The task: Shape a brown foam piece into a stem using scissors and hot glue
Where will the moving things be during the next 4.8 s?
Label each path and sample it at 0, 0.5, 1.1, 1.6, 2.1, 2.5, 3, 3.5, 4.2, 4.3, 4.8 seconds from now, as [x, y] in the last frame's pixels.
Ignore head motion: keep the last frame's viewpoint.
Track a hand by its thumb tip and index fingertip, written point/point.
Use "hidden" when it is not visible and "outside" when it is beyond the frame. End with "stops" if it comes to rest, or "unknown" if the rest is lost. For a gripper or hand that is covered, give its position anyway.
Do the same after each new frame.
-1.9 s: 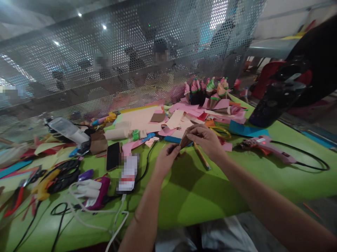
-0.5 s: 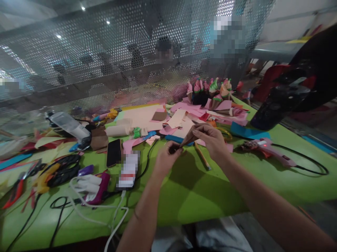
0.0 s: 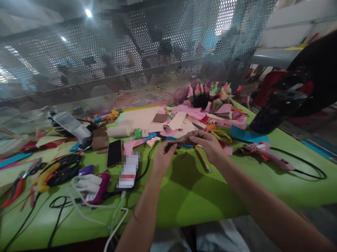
small brown foam piece: [183, 139] [178, 145] [181, 155] [183, 156] [181, 157] [182, 156] stops
left hand: [178, 145]/[178, 144] [173, 144]/[175, 142] [178, 150]/[182, 147] [181, 150]/[181, 149] [180, 147]/[180, 149] [181, 149]/[181, 149] [183, 147]/[184, 147] stops
right hand: [189, 138]/[190, 139] [181, 148]/[183, 150] [183, 143]/[182, 141] [180, 148]/[181, 145] [180, 149]/[182, 145] [180, 149]/[183, 146] [184, 145]/[186, 142] [184, 145]/[186, 140] [182, 147]/[184, 140] [182, 148]/[184, 140] [183, 144]/[186, 143]

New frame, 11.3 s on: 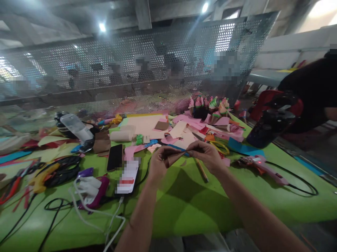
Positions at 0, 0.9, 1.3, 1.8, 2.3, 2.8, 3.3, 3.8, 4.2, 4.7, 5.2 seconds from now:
small brown foam piece: [177, 156] [176, 159] [178, 156] [176, 157] [177, 151] [176, 148] [175, 146] [174, 151] [178, 150] stops
left hand: [181, 155]/[177, 152] [179, 158]/[176, 155] [178, 157]/[176, 154] [177, 155]/[174, 155] [171, 150]/[169, 144] [176, 152]/[174, 151] [174, 150]/[173, 150] [164, 145]/[171, 147] [173, 151]/[172, 150] [178, 153]/[179, 151] [179, 152]/[182, 153]

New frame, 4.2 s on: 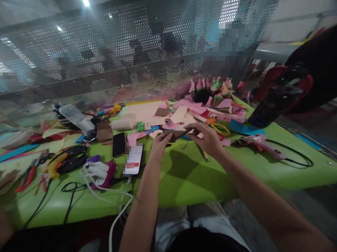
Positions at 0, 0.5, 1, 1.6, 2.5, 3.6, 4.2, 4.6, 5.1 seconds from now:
left hand: [174, 134]/[173, 134] [179, 136]/[179, 135] [179, 135]/[182, 136] [177, 135]/[178, 133] [179, 136]/[179, 139] [174, 133]/[176, 136] [174, 134]/[175, 139] [178, 136]/[179, 138] [175, 134]/[176, 137]
right hand: [188, 134]/[184, 132] [184, 136]/[185, 137] [187, 134]/[188, 135] [187, 131]/[187, 128] [188, 132]/[189, 132] [187, 136]/[186, 133] [185, 137]/[188, 137] [188, 131]/[191, 130] [192, 128]/[190, 128]

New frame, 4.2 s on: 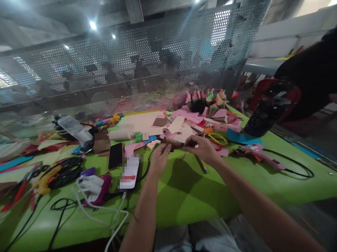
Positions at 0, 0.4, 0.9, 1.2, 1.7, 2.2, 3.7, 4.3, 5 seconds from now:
small brown foam piece: [175, 143] [177, 143] [176, 142] [176, 142] [174, 142] [177, 145] [179, 143] [182, 144] [185, 143]
left hand: [172, 144]/[173, 149] [175, 146]/[177, 149] [172, 145]/[174, 147] [175, 146]/[177, 144] [175, 146]/[176, 144] [177, 148]/[179, 147] [179, 150]/[183, 150] [179, 148]/[183, 150] [175, 147]/[177, 153]
right hand: [182, 148]/[186, 148] [186, 142]/[188, 141] [189, 139]/[188, 139] [187, 141]/[188, 142] [189, 139]/[189, 140] [185, 144]/[185, 142] [184, 145]/[184, 140] [186, 143]/[188, 144] [189, 139]/[192, 140]

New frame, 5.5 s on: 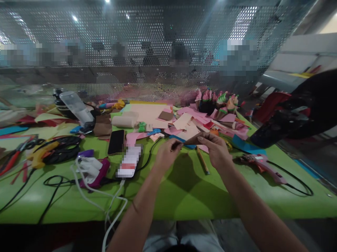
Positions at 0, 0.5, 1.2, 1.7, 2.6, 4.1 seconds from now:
left hand: [182, 144]/[183, 147] [184, 145]/[186, 151] [181, 142]/[183, 149] [186, 146]/[189, 142] [183, 142]/[184, 145] [183, 147]/[184, 145]
right hand: [197, 138]/[198, 139] [191, 143]/[193, 144] [190, 144]/[194, 145] [193, 140]/[197, 143] [198, 137]/[200, 138] [198, 138]/[201, 140]

